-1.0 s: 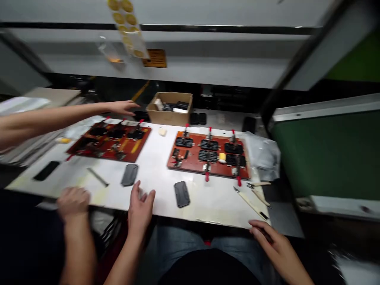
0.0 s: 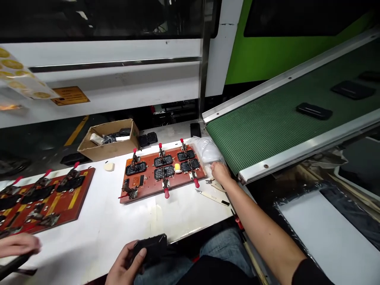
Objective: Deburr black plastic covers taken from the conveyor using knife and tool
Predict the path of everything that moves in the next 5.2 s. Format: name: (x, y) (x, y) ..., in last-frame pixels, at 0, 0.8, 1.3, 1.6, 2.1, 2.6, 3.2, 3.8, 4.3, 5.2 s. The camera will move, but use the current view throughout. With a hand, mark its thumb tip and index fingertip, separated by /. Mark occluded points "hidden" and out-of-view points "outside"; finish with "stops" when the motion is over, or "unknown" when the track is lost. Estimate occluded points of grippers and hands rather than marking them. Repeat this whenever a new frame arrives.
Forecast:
black plastic cover: (149, 249) (168, 218) (176, 213) (174, 214) (178, 213) (179, 215) (176, 217) (160, 221) (169, 220) (170, 226)
small clear plastic bag: (208, 170) (202, 190) (180, 234) (178, 237) (183, 237) (182, 242) (175, 250) (177, 236) (180, 230) (187, 199)
left hand: (147, 247)/(144, 241) (169, 225)/(171, 219) (176, 221)/(181, 221) (175, 222)/(179, 224) (176, 223)/(181, 223) (181, 229)/(181, 217) (172, 226)/(178, 229) (169, 231)/(168, 225) (171, 228)/(173, 229) (165, 227)/(162, 213)
right hand: (208, 168)/(211, 167) (202, 179)/(202, 182) (178, 218)/(180, 222) (177, 223)/(179, 223) (181, 222)/(181, 223) (182, 225)/(182, 228) (180, 229)/(178, 230) (181, 221)/(185, 224) (184, 220)/(183, 218) (195, 200)/(196, 202)

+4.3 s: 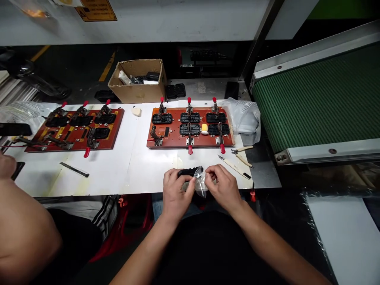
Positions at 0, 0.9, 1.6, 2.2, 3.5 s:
black plastic cover: (190, 173) (191, 177) (196, 175) (219, 191) (201, 171)
small clear plastic bag: (200, 183) (211, 160) (202, 172) (219, 183) (202, 170)
left hand: (192, 179)/(194, 181) (188, 177)/(185, 165) (192, 180)/(193, 175) (222, 216)/(222, 197) (195, 181)/(191, 181)
right hand: (206, 177)/(204, 175) (219, 163)/(221, 165) (208, 177)/(205, 176) (224, 182)/(223, 174) (205, 186)/(201, 188)

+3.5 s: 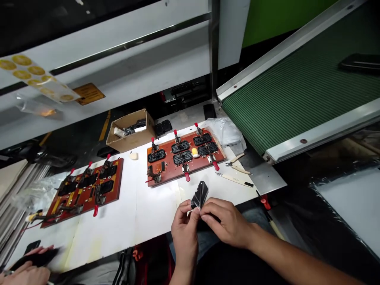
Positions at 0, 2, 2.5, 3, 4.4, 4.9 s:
black plastic cover: (362, 63) hidden (108, 213) (148, 168) (158, 168) (158, 168)
left hand: (197, 209)/(194, 210) (222, 208)/(225, 203) (136, 207)/(132, 201) (150, 168)/(147, 165) (155, 189)/(161, 198) (154, 190)/(161, 198)

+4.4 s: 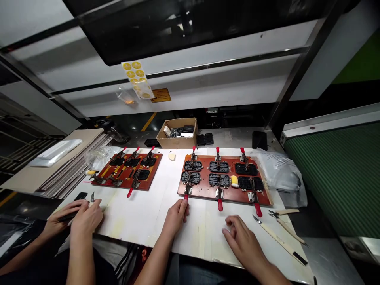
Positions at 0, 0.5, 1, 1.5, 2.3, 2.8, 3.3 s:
black plastic cover: (219, 180) (219, 180) (216, 177) (192, 234) (219, 281) (198, 278) (200, 271)
cream-handled cutting nippers: (284, 219) (284, 219) (284, 219) (284, 219) outside outside (228, 281)
left hand: (187, 198)/(188, 209) (186, 199)/(188, 209) (178, 208)/(181, 212) (203, 248)/(203, 228) outside/(213, 251) outside/(195, 242) (200, 281)/(200, 241)
right hand: (225, 226)/(224, 222) (222, 194)/(222, 193) (203, 176)/(206, 172) (214, 255)/(208, 242) outside outside outside

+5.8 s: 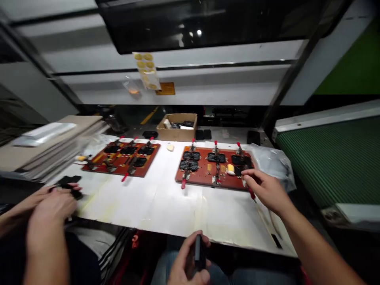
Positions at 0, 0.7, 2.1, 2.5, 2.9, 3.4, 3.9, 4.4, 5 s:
black plastic cover: (199, 253) (219, 236) (241, 265) (246, 268) (232, 232) (230, 236) (232, 243) (239, 255) (211, 219)
cream-handled craft knife: (268, 226) (265, 239) (260, 232) (265, 232) (261, 242) (260, 254) (256, 260) (260, 233) (256, 211)
left hand: (200, 258)/(196, 230) (230, 249)/(220, 223) outside/(246, 244) outside/(249, 242) (232, 244)/(217, 209) (234, 253)/(234, 221) (236, 259)/(237, 226) (244, 276)/(247, 238) (209, 220)/(201, 202)
right hand: (244, 174)/(240, 173) (257, 241)/(243, 222) (254, 228)/(244, 217) (250, 227)/(252, 237) (239, 237)/(241, 244) (258, 257)/(244, 239) (255, 266)/(242, 245) (254, 227)/(244, 218) (229, 166)/(232, 164)

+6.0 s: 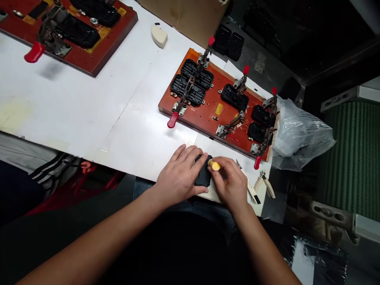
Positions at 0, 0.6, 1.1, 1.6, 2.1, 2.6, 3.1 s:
yellow and white deburring tool: (214, 166) (212, 169) (211, 171) (214, 185) (217, 169) (214, 174) (218, 171)
right hand: (214, 169)/(212, 163) (212, 167)/(213, 162) (215, 174)/(213, 172) (214, 188)/(212, 188) (219, 172)/(216, 171) (213, 176)/(213, 176) (216, 175)/(221, 173)

